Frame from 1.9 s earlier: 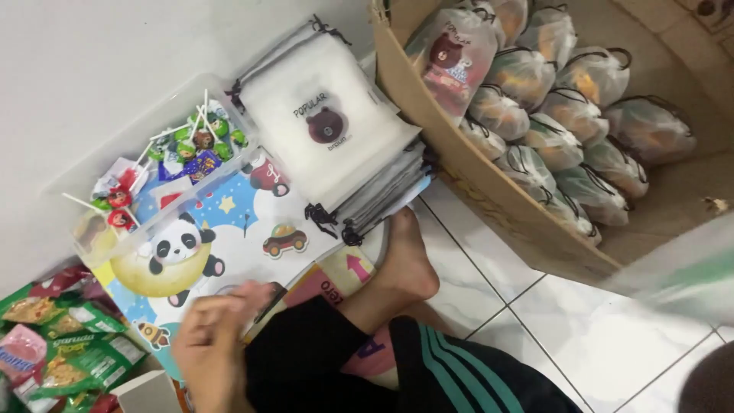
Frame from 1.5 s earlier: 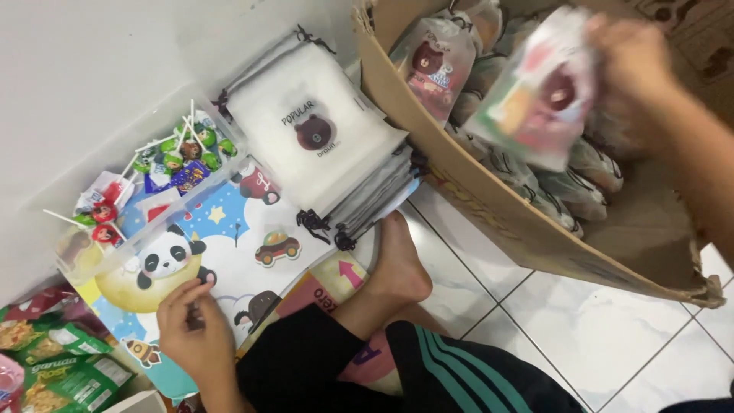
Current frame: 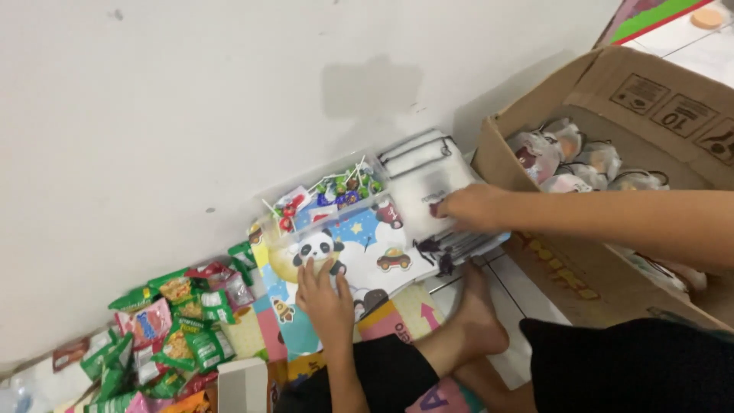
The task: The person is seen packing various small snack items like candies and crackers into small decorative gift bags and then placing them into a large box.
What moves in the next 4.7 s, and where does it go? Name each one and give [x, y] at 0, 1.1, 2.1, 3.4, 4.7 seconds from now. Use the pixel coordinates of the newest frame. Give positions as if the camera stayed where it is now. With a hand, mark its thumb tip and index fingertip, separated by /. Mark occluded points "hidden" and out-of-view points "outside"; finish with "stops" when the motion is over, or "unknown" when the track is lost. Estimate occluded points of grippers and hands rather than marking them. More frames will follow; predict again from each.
frosted bear-print drawstring bag: [434, 197] [343, 269] [370, 255] stops
orange snack carton with open lid: [224, 392] [224, 392] [224, 392] [224, 392] outside
left hand: [342, 276]/[331, 262] [334, 288]/[290, 270] [362, 300]/[364, 288] [245, 328]/[238, 322] outside
right hand: [463, 228]/[448, 215] [385, 292]/[377, 282] [406, 280]/[396, 277] [421, 310]/[391, 273] [418, 311]/[381, 275]

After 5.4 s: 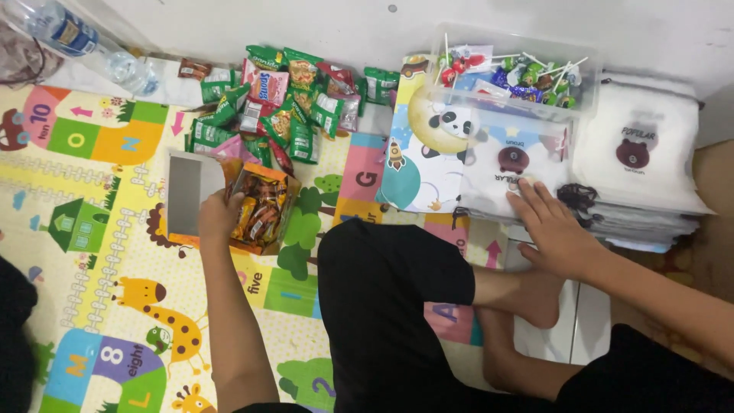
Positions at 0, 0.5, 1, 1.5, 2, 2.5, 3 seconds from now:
orange snack carton with open lid: [247, 206] [249, 217] [288, 229] [285, 209] [288, 216] stops
green Garuda Rosta packet: hidden hidden hidden hidden hidden [392, 92] [557, 162]
left hand: [238, 198]/[231, 204] [231, 214]/[233, 211] [279, 226]/[278, 219] [272, 204]/[264, 196] [314, 143]/[306, 145] [382, 119]/[366, 103] [504, 171]/[514, 135]
right hand: [527, 250]/[514, 195] [528, 246]/[515, 196] [528, 246]/[515, 197] [529, 247]/[516, 196] [530, 249]/[518, 194] [505, 212]/[518, 145] [524, 223]/[555, 147]

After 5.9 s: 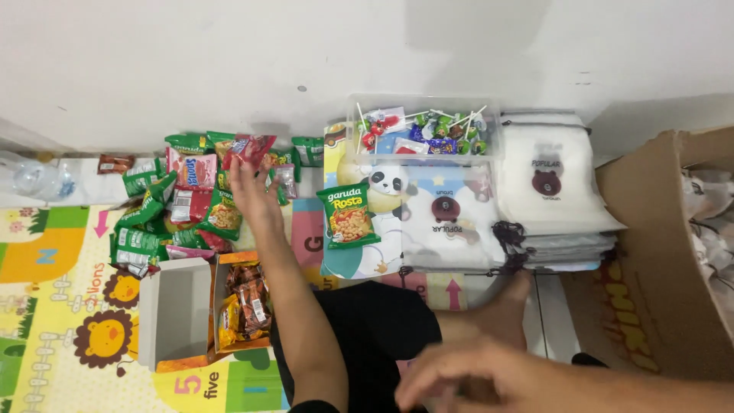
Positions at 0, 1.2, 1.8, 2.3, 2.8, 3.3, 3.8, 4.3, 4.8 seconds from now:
red Hello Panda packet: [250, 151] [562, 265] [611, 302] [577, 312] [541, 279] [312, 165] [346, 181] [335, 191] [335, 191]
left hand: [245, 166]/[238, 156] [478, 259]/[485, 236] [509, 288]/[520, 276] [506, 277]/[508, 259] [476, 253]/[478, 237] [297, 165]/[289, 159] [324, 182]/[326, 203] [257, 257]/[247, 250] [248, 267]/[229, 256]
right hand: [439, 402]/[411, 403] [528, 257]/[536, 205] [561, 238]/[560, 228] [541, 240]/[535, 222] [525, 268]/[524, 187] [537, 248]/[518, 200] [529, 248]/[508, 213] [474, 263]/[451, 247] [460, 282]/[435, 274]

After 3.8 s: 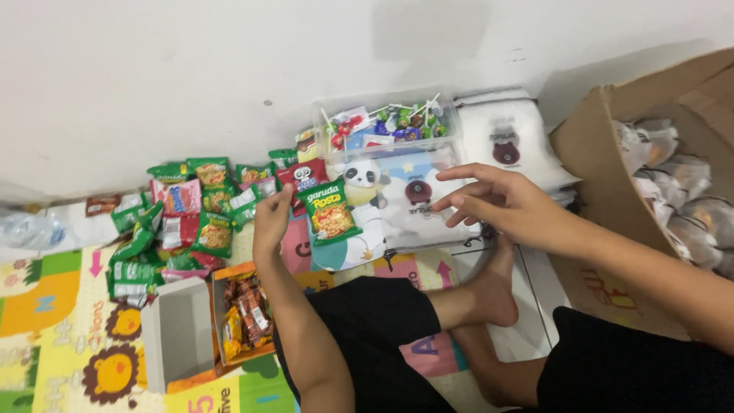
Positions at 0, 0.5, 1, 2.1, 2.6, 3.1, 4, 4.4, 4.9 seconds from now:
red Hello Panda packet: [303, 180] [293, 190] [293, 190] [293, 190] [293, 190] [293, 190] [284, 188] [298, 191] [303, 189]
small yellow-orange snack packet: hidden hidden [232, 278] [420, 242] [420, 249] [429, 213] [341, 174] [338, 174] [332, 173]
left hand: [289, 188]/[294, 207] [240, 271]/[229, 267] [233, 282]/[212, 275] [400, 259]/[384, 235] [438, 272]/[416, 222] [429, 231]/[414, 198] [287, 192]/[262, 188] [299, 196]/[284, 186] [262, 193]/[255, 183]
right hand: [455, 202]/[438, 179] [416, 226]/[396, 217] [403, 242]/[381, 240] [444, 253]/[440, 237] [454, 237]/[441, 237] [449, 214]/[442, 205] [361, 179]/[367, 180] [357, 176]/[360, 175] [392, 158]/[379, 158]

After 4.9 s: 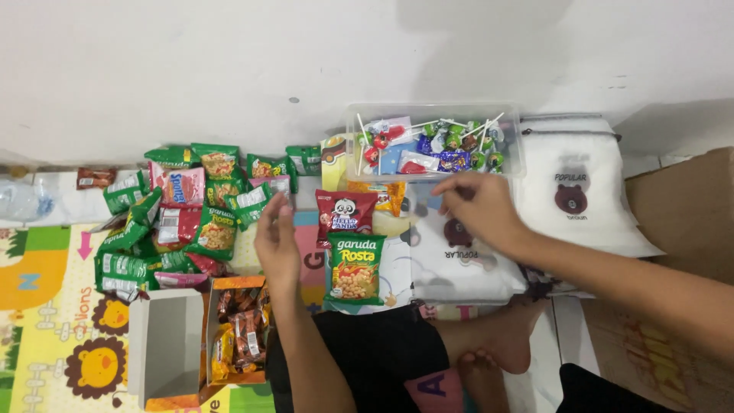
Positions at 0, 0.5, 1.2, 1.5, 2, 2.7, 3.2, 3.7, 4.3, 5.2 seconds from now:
green Garuda Rosta packet: [356, 268] [356, 268] [356, 268] [356, 268] [356, 268] [356, 268] [356, 268] [338, 281] [332, 281] outside
red candy in white wrapper: hidden hidden hidden [456, 124] [393, 217] [388, 257] [377, 258] [402, 286] stops
left hand: [286, 208]/[279, 193] [283, 207]/[283, 197] [295, 207]/[294, 196] [294, 206]/[293, 196] [285, 227]/[287, 217] [299, 272]/[303, 264] [300, 282]/[301, 272] [330, 277]/[304, 264] [323, 274]/[301, 265] outside/[505, 390]
right hand: [448, 194]/[432, 192] [459, 141]/[450, 134] [444, 169]/[446, 159] [450, 134]/[446, 129] [400, 226]/[400, 229] [405, 247]/[387, 243] [397, 258]/[390, 246] [603, 340]/[598, 321] outside outside/[556, 408]

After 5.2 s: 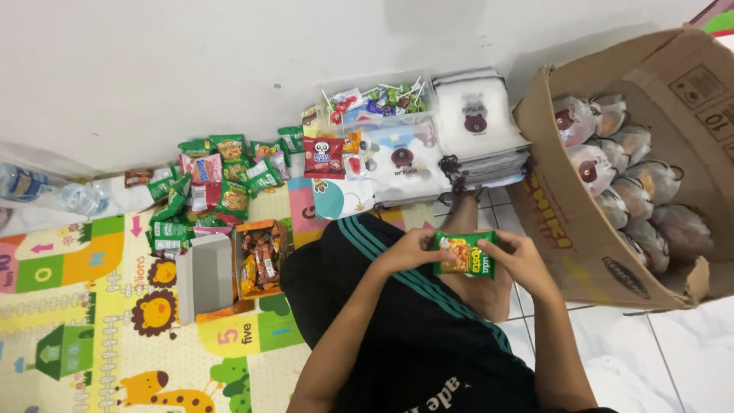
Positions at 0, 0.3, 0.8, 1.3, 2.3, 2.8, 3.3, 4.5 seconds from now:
frosted bear-print drawstring bag: [404, 162] [406, 162] [407, 162] [406, 162] [407, 152] [413, 142] [420, 170] [401, 224]
green Garuda Rosta packet: [464, 255] [470, 238] [434, 222] [432, 228] [433, 204] [429, 177] [418, 165] [379, 225]
left hand: [449, 257]/[447, 240] [418, 209]/[416, 201] [411, 197]/[412, 195] [411, 195]/[412, 195] [413, 190]/[414, 186] [412, 169]/[416, 163] [448, 219]/[442, 211] [357, 191]/[353, 185]
right hand: [479, 244]/[476, 235] [486, 233]/[489, 228] [449, 225]/[447, 230] [446, 232]/[447, 238] [446, 215]/[442, 216] [443, 196]/[438, 196] [439, 199]/[450, 185] [433, 204]/[462, 190]

